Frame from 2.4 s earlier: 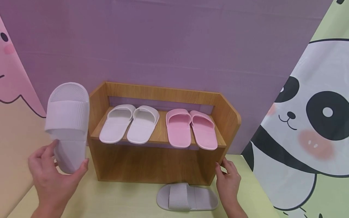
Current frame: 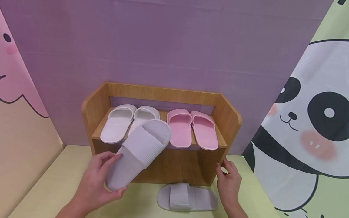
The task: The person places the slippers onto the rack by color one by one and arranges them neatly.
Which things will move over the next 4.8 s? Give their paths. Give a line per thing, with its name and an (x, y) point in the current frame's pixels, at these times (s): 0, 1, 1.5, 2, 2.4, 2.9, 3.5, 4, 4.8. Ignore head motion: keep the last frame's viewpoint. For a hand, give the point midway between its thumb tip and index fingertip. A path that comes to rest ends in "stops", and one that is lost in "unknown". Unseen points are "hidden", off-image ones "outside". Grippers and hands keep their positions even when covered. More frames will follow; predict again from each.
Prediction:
light gray ribbed slipper: (138, 154) (148, 166) (154, 174) (157, 178) (157, 176) (153, 170) (151, 166) (148, 163) (145, 162)
left hand: (132, 167) (139, 177) (144, 183) (148, 187) (149, 185) (148, 179) (149, 174) stops

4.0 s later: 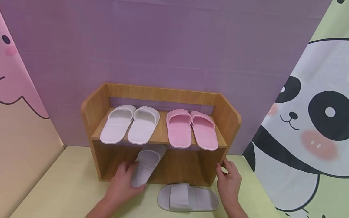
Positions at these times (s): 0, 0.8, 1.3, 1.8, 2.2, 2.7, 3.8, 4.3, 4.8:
left hand: (149, 171) (149, 172) (151, 173) (153, 174) (154, 178) (154, 177) (116, 166) (105, 161) (106, 158)

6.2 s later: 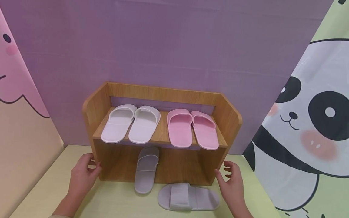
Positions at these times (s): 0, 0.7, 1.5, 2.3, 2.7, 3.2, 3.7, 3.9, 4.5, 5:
light gray ribbed slipper: (189, 197) (189, 197) (189, 197) (188, 198) (188, 198) (187, 191) (185, 178) (184, 174) (184, 167) (183, 165)
right hand: (225, 164) (212, 183) (205, 194) (205, 198) (206, 198) (205, 192) (203, 185) (201, 182) (200, 176) (195, 173)

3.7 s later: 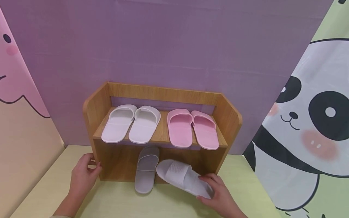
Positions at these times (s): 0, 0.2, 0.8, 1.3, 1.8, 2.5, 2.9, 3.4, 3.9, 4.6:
light gray ribbed slipper: (185, 178) (184, 174) (185, 167) (183, 165) (181, 164) (176, 165) (174, 166) (173, 167) (172, 169) (169, 171)
right hand: (203, 185) (202, 182) (200, 176) (195, 173) (191, 172) (187, 172) (184, 171) (181, 173) (179, 174) (175, 176)

